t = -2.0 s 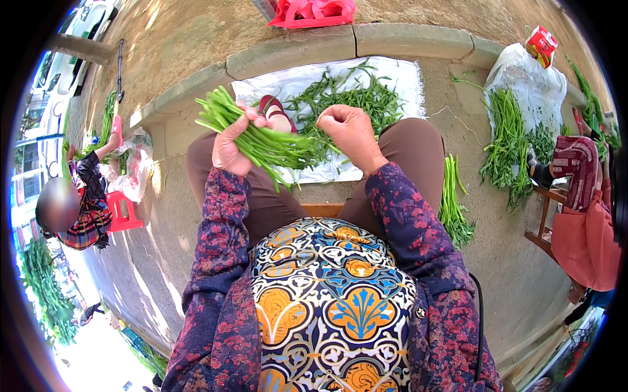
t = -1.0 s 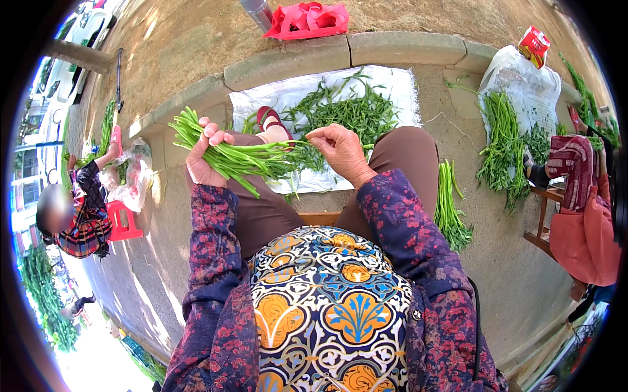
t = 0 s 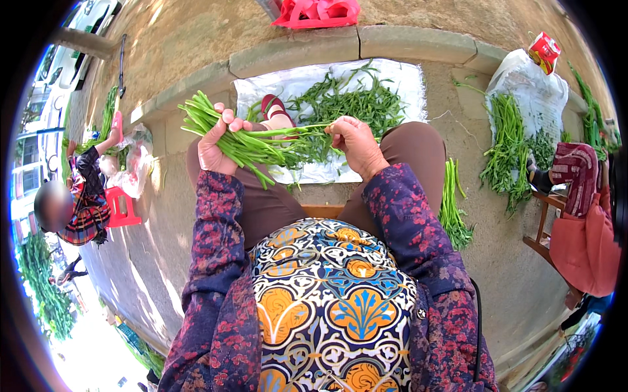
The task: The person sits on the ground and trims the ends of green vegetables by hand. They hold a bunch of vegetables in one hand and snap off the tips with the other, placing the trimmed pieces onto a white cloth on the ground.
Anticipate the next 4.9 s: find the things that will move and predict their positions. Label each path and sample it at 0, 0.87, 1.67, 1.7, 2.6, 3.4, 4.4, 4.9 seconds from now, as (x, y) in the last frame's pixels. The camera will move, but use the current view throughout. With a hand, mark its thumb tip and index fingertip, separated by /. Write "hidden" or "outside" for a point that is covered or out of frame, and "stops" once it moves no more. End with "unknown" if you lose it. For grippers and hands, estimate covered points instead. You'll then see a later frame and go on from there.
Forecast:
bunch of green vegetable stems: (240, 144) (243, 143) (246, 142) (246, 142) (253, 138) (262, 138) (235, 134) (255, 135)
left hand: (222, 124)/(219, 108) (220, 121)/(220, 108) (224, 120)/(223, 108) (224, 120)/(223, 108) (240, 117)/(238, 108) (262, 116)/(269, 111) (223, 113)/(223, 109) (254, 115)/(249, 110)
right hand: (330, 127)/(334, 131) (327, 123)/(324, 119) (309, 145)/(307, 139) (308, 145)/(307, 140) (310, 145)/(307, 136) (322, 136)/(322, 137) (353, 110)/(348, 108) (328, 123)/(327, 119)

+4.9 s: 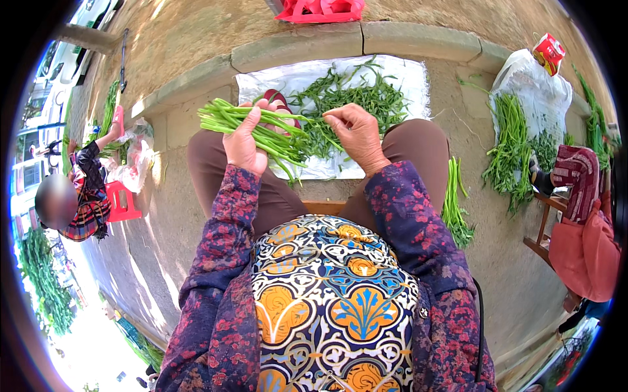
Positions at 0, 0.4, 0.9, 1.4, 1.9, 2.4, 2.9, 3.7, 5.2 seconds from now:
bunch of green vegetable stems: (257, 129) (272, 129) (274, 131) (261, 130) (259, 129) (280, 132) (285, 130) (284, 130) (275, 130)
left hand: (256, 109)/(251, 104) (280, 113)/(275, 105) (282, 116)/(278, 107) (260, 111)/(257, 106) (264, 112)/(261, 105) (291, 119)/(289, 111) (301, 124)/(298, 116) (298, 120)/(295, 114) (288, 126)/(287, 115)
right hand: (331, 119)/(330, 114) (323, 128)/(322, 124) (326, 129)/(328, 131) (362, 105)/(361, 105) (395, 94)/(397, 81) (309, 141)/(314, 129) (312, 134)/(319, 130) (331, 113)/(337, 116) (318, 140)/(314, 146)

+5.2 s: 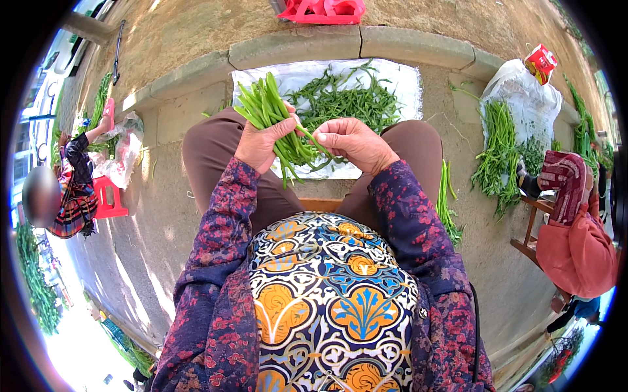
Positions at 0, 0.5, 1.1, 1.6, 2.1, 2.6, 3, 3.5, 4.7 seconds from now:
bunch of green vegetable stems: (278, 123) (275, 127) (273, 131) (269, 126) (253, 124) (258, 122) (260, 124) (273, 122) (272, 128)
left hand: (291, 120)/(290, 109) (290, 126)/(289, 113) (292, 138)/(291, 118) (286, 122)/(281, 111) (255, 109)/(252, 97) (260, 107)/(258, 96) (264, 108)/(262, 99) (280, 108)/(278, 103) (269, 114)/(267, 94)
right hand: (320, 135)/(315, 141) (318, 144)/(317, 152) (318, 154)/(317, 159) (335, 127)/(335, 131) (346, 118)/(343, 107) (320, 133)/(310, 131) (320, 134)/(316, 139) (337, 119)/(333, 125) (319, 125)/(311, 130)

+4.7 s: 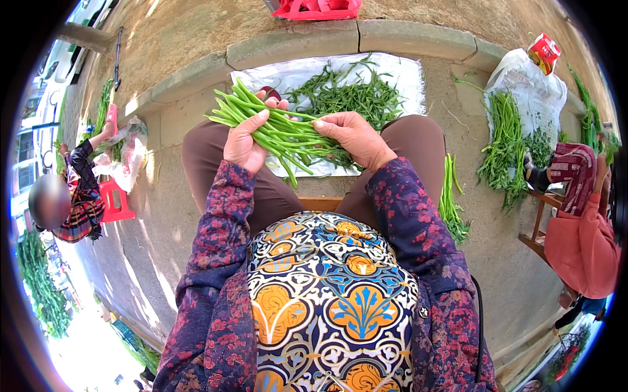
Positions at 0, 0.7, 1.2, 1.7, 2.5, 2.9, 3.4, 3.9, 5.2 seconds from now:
bunch of green vegetable stems: (268, 128) (247, 126) (252, 127) (258, 130) (248, 121) (252, 121) (248, 124) (255, 126) (250, 125)
left hand: (264, 114)/(262, 94) (231, 107)/(227, 100) (238, 108)/(235, 102) (248, 109)/(243, 105) (249, 106)/(237, 100) (251, 108)/(242, 101) (240, 108)/(232, 102) (246, 109)/(241, 102) (226, 107)/(225, 98)
right hand: (316, 124)/(308, 129) (347, 114)/(344, 113) (318, 127)/(321, 122) (316, 133)/(319, 127) (324, 128)/(325, 127) (335, 122)/(333, 126) (342, 112)/(338, 106) (323, 122)/(322, 120) (359, 103)/(357, 95)

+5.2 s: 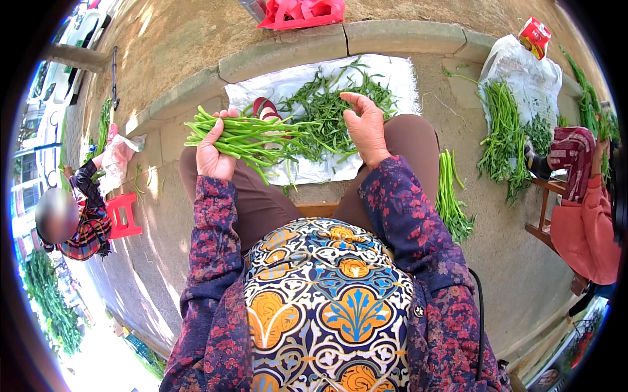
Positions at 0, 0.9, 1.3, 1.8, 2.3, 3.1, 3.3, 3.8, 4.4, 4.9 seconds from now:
bunch of green vegetable stems: (240, 138) (239, 134) (243, 133) (246, 133) (258, 127) (242, 134) (242, 135) (242, 134) (248, 137) (252, 139)
left hand: (216, 123)/(215, 115) (225, 122)/(223, 113) (233, 120)/(228, 114) (241, 120)/(235, 113) (270, 121)/(261, 110) (228, 121)/(223, 115) (224, 122)/(220, 116) (226, 121)/(222, 117) (242, 120)/(240, 116) (259, 122)/(252, 116)
right hand: (346, 108)/(343, 100) (328, 118)/(328, 116) (298, 139)/(296, 133) (289, 150)/(290, 145) (287, 152)/(289, 149) (361, 95)/(360, 96) (365, 95)/(367, 87) (301, 138)/(302, 135) (297, 147)/(300, 143) (317, 129)/(314, 137)

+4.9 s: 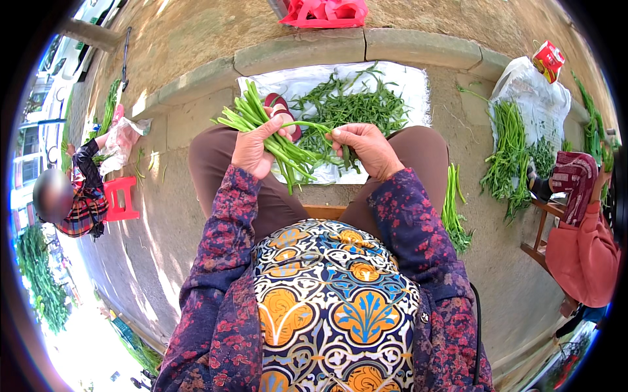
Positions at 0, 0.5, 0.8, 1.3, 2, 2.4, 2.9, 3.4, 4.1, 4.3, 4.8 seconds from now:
bunch of green vegetable stems: (268, 134) (271, 132) (272, 132) (272, 131) (239, 129) (245, 130) (250, 132) (259, 132) (261, 131) (248, 126) (242, 127)
left hand: (277, 117)/(270, 111) (283, 119)/(274, 111) (284, 119)/(275, 110) (287, 120)/(277, 110) (221, 105)/(225, 104) (234, 106)/(233, 102) (242, 108)/(242, 102) (261, 111)/(259, 103) (267, 113)/(262, 106) (247, 106)/(243, 102) (230, 103)/(235, 104)
right hand: (334, 132)/(331, 139) (322, 135)/(327, 126) (326, 136)/(327, 133) (327, 138)/(330, 139) (371, 109)/(370, 113) (349, 121)/(344, 113) (317, 143)/(315, 133) (317, 140)/(315, 137) (322, 141)/(322, 143) (335, 134)/(335, 138) (343, 129)/(342, 115)

